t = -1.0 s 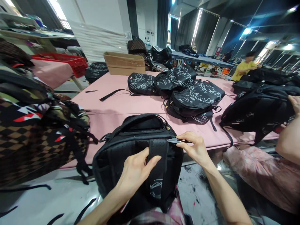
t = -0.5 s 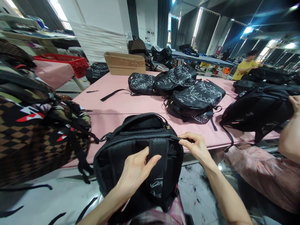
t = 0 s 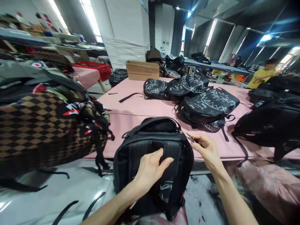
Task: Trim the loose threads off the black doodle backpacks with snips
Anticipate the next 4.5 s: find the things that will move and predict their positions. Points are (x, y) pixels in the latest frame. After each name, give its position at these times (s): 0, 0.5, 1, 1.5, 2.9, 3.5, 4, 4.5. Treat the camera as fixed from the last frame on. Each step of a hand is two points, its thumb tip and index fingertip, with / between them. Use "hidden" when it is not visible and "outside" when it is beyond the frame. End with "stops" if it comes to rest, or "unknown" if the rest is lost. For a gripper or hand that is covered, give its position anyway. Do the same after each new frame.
black doodle backpack: (154, 166) (150, 170) (150, 143) (150, 155) (152, 154) (151, 155) (150, 157) (150, 158)
black thread snips: (194, 139) (184, 147) (175, 151) (168, 154) (174, 156) (175, 156) (175, 155) (174, 160)
left hand: (170, 158)/(164, 163) (168, 158)/(165, 160) (145, 161)/(140, 149) (136, 156)/(142, 161) (133, 162)/(143, 164) (133, 161)/(144, 162) (133, 158)/(146, 159) (134, 157)/(145, 160)
right hand: (190, 144)/(189, 140) (177, 146)/(179, 148) unknown

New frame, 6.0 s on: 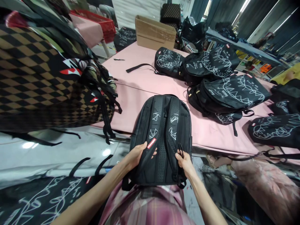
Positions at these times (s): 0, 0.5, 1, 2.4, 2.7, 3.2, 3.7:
black doodle backpack: (160, 141) (161, 142) (160, 134) (158, 130) (159, 130) (166, 125) (167, 123)
black thread snips: (183, 149) (182, 145) (183, 123) (173, 97) (182, 113) (189, 97) (199, 98)
left hand: (150, 143)/(156, 147) (143, 112)/(142, 111) (154, 99)/(153, 101) (139, 93)/(139, 89) (159, 86)/(162, 84) (182, 89)/(182, 91) (188, 92)/(183, 94)

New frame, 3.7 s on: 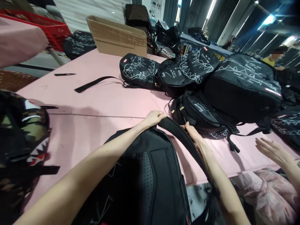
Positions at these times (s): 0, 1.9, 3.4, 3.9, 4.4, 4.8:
black doodle backpack: (138, 184) outside outside outside outside outside
black thread snips: (184, 122) hidden hidden (117, 138) (90, 171) (101, 195)
left hand: (167, 115)/(161, 120) outside (52, 170)/(67, 170) (39, 175)/(53, 177) (30, 194)/(55, 185) (34, 197)/(53, 204)

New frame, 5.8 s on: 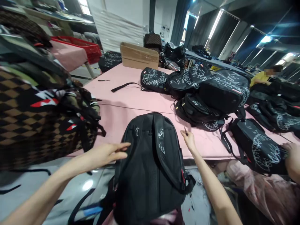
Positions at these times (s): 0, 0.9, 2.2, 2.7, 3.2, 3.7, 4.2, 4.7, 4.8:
black doodle backpack: (151, 166) (154, 167) (161, 223) (156, 192) (161, 169) (168, 157) (157, 177) (154, 175) (154, 175)
black thread snips: (186, 131) (186, 139) (188, 200) (179, 183) (186, 157) (201, 147) (188, 150) (186, 148) (185, 150)
left hand: (127, 151)/(131, 144) (168, 138)/(160, 140) (167, 201)/(172, 186) (163, 165)/(160, 155) (173, 130)/(170, 123) (144, 161)/(142, 154) (131, 159)/(133, 161) stops
right hand: (181, 131)/(180, 132) (177, 145)/(176, 146) (173, 208)/(174, 207) (174, 180)/(171, 170) (180, 159)/(178, 154) (193, 149)/(193, 147) (183, 151)/(183, 152) (181, 149)/(181, 150) (182, 149)/(184, 148)

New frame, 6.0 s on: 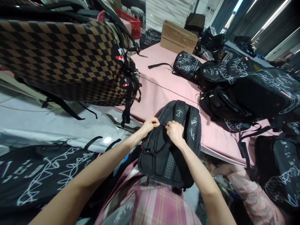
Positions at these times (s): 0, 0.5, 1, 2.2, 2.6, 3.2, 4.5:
black doodle backpack: (170, 145) (170, 146) (172, 146) (191, 121) (201, 121) (194, 120) (172, 144)
black thread snips: (165, 126) (164, 126) (165, 125) (186, 124) (187, 125) (190, 128) (189, 136)
right hand: (167, 127)/(168, 126) (166, 127)/(167, 126) (168, 127)/(167, 126) (188, 125)/(187, 122) (189, 122)/(195, 123) (193, 128)/(194, 130) (189, 135)/(186, 134)

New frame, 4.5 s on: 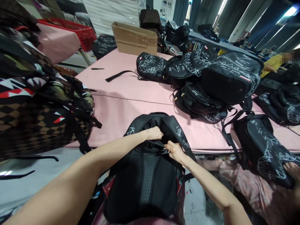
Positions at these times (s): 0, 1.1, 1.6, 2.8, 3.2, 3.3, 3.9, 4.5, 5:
black doodle backpack: (148, 169) (151, 165) (149, 166) (151, 160) (149, 164) (151, 168) stops
black thread snips: (166, 149) (167, 150) (167, 150) (165, 128) (170, 140) (174, 150) (169, 164) (159, 161) (161, 159)
left hand: (160, 139)/(157, 141) (160, 138)/(159, 141) (160, 136)/(159, 138) (157, 123)/(160, 122) (155, 137)/(154, 132) (155, 144)/(152, 141) (146, 175)/(150, 176) (146, 173)/(150, 173) (151, 168)/(152, 166)
right hand: (167, 149)/(164, 148) (167, 148)/(165, 147) (168, 148)/(165, 146) (165, 128)/(164, 127) (171, 140)/(170, 139) (175, 148)/(171, 148) (167, 168)/(168, 159) (157, 161)/(159, 161) (160, 158)/(161, 159)

